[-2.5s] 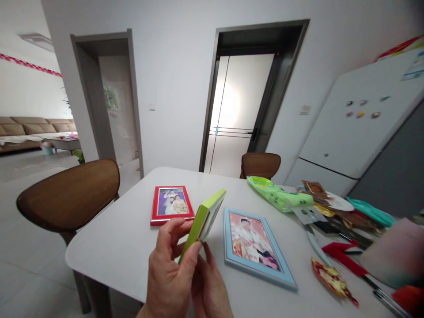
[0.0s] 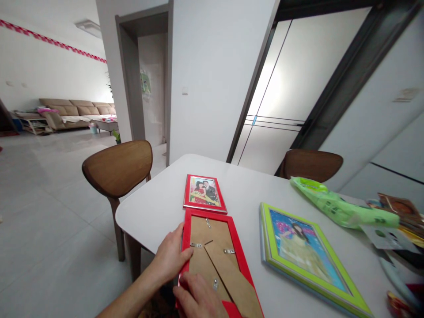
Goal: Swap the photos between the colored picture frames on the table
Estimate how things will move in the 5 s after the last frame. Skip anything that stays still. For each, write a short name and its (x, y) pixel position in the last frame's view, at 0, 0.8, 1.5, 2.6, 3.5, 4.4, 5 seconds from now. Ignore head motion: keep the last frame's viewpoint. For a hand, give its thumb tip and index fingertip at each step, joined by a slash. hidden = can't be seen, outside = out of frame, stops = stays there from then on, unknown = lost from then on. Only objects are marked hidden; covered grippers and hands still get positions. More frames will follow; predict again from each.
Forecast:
brown backing board: (216, 263) (212, 261) (212, 261) (211, 257) (162, 241) (147, 235) (147, 235)
purple wedding photo with cream backing sheet: hidden hidden hidden hidden (216, 256) (182, 240) (185, 246)
left hand: (188, 248)/(189, 222) (189, 247)/(190, 222) (187, 247)/(189, 223) (191, 247)/(191, 229) (148, 227)/(147, 222) (166, 250)/(165, 225) (159, 262)/(163, 241)
right hand: (178, 297)/(173, 294) (225, 245)/(219, 242) (207, 226)/(203, 222) (221, 263)/(213, 247) (241, 248)/(241, 226) (243, 244)/(243, 228) (232, 244)/(231, 229)

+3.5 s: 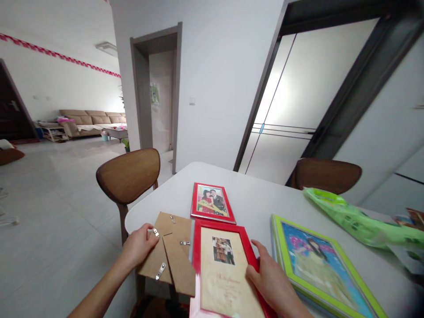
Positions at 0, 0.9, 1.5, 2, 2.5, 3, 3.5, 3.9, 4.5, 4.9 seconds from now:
brown backing board: (171, 250) (162, 244) (162, 244) (162, 244) (162, 244) (162, 244) (162, 244) (168, 250) (228, 265) (231, 269)
purple wedding photo with cream backing sheet: (225, 269) (190, 250) (193, 257) (202, 231) (239, 267) (234, 268) (229, 270) (228, 269) hidden hidden
left hand: (157, 235)/(155, 230) (176, 260)/(175, 234) (167, 272)/(172, 250) (196, 259)/(203, 235) (209, 272)/(204, 242) (210, 305)/(218, 274) (175, 302)/(186, 259) (143, 270)/(158, 243) (206, 276)/(215, 257) (238, 317)/(227, 273)
right hand: (252, 263)/(251, 239) (255, 258)/(254, 241) (242, 258)/(241, 242) (214, 233)/(210, 223) (253, 254)/(245, 239) (250, 257)/(237, 248) (249, 259)/(248, 250) (212, 243)/(211, 236) (255, 270)/(244, 248) (248, 312)/(245, 269)

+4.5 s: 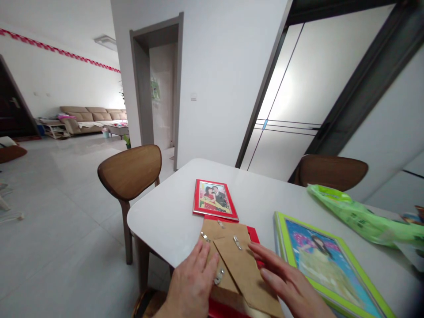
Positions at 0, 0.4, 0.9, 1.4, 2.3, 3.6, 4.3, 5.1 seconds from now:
red picture frame: (234, 268) (234, 268) (234, 268) (234, 268) (234, 268) (238, 267) (306, 225) (338, 252)
purple wedding photo with cream backing sheet: hidden hidden hidden hidden hidden hidden (304, 223) (337, 251)
left hand: (209, 272)/(219, 253) (242, 314)/(231, 270) outside/(229, 271) outside/(226, 268) outside/(227, 272) (227, 305)/(234, 295) unknown
right hand: (260, 268)/(248, 246) (252, 308)/(248, 266) (246, 272)/(243, 252) (249, 278)/(249, 260) (227, 266)/(218, 248) (275, 247)/(266, 239) (372, 262)/(355, 246) (375, 260)/(370, 254)

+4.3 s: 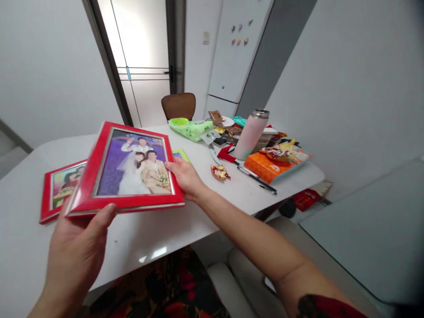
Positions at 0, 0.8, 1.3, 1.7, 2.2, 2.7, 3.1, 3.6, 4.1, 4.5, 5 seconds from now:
red picture frame: (132, 166) (172, 166) (173, 171) stops
red picture frame: (64, 188) (64, 188) (77, 188) (89, 227) (47, 215) (86, 240) (91, 243) stops
brown backing board: hidden hidden hidden hidden hidden (78, 244) (85, 246) stops
purple wedding photo with cream backing sheet: (134, 164) (172, 166) (173, 170) stops
couple photo with red dress: (66, 186) (66, 186) (77, 185) (91, 225) hidden hidden hidden hidden hidden hidden hidden
right hand: (165, 165)/(159, 161) (184, 158)/(184, 156) (105, 226)/(100, 211) (123, 224)/(118, 208) (91, 225)/(87, 202) (101, 252)/(91, 239) (106, 253)/(94, 246) (89, 267)/(83, 271) (113, 217)/(114, 220) (70, 243)/(75, 244) (79, 221)/(79, 218)

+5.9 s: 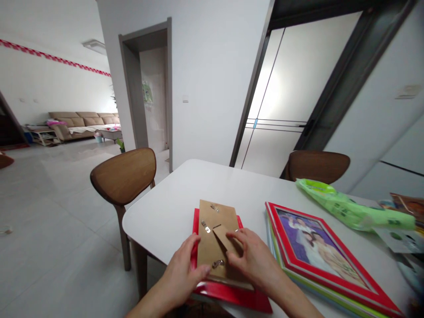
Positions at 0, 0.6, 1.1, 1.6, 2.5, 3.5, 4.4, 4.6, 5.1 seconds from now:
brown backing board: (221, 242) (168, 240) (163, 239) (163, 239) (163, 239) (163, 239) (163, 239) (168, 241) (190, 221)
couple photo with red dress: hidden (222, 251) (228, 246) (188, 234) (194, 241) (232, 250) (223, 248) stops
left hand: (204, 268)/(202, 238) (155, 241)/(157, 228) (223, 280)/(221, 243) (179, 242)/(176, 223) (191, 280)/(198, 247) (207, 283)/(209, 252) (189, 299)/(198, 256) (150, 268)/(162, 239) (171, 237)/(182, 227)
right hand: (229, 252)/(222, 238) (247, 250)/(244, 233) (247, 236)/(252, 221) (247, 241)/(247, 225) (204, 238)/(200, 228) (246, 239)/(234, 228) (234, 238)/(236, 231) (233, 238)/(237, 222) (211, 241)/(208, 220)

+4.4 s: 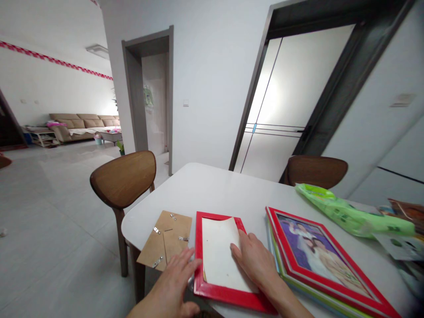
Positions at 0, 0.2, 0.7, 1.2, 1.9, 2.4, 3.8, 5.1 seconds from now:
red picture frame: (225, 257) (225, 257) (225, 257) (225, 257) (225, 257) (225, 257) (225, 257) (370, 244)
brown backing board: (167, 244) (169, 246) (193, 226) (230, 254) (225, 255) (225, 255) (225, 255) hidden
couple photo with red dress: (224, 254) (224, 254) (228, 252) hidden hidden hidden hidden (373, 242)
left hand: (191, 307)/(199, 262) (150, 273)/(163, 244) (173, 242)/(183, 231) (225, 280)/(232, 267) (226, 308)/(223, 283) (226, 305)/(222, 279) (219, 308)/(217, 284) (338, 247)/(291, 204)
right hand: (236, 243)/(238, 236) (235, 244)/(238, 227) (214, 246)/(210, 225) (252, 292)/(250, 261) (238, 259)/(238, 245) (240, 253)/(238, 248) (212, 235)/(206, 233) unknown

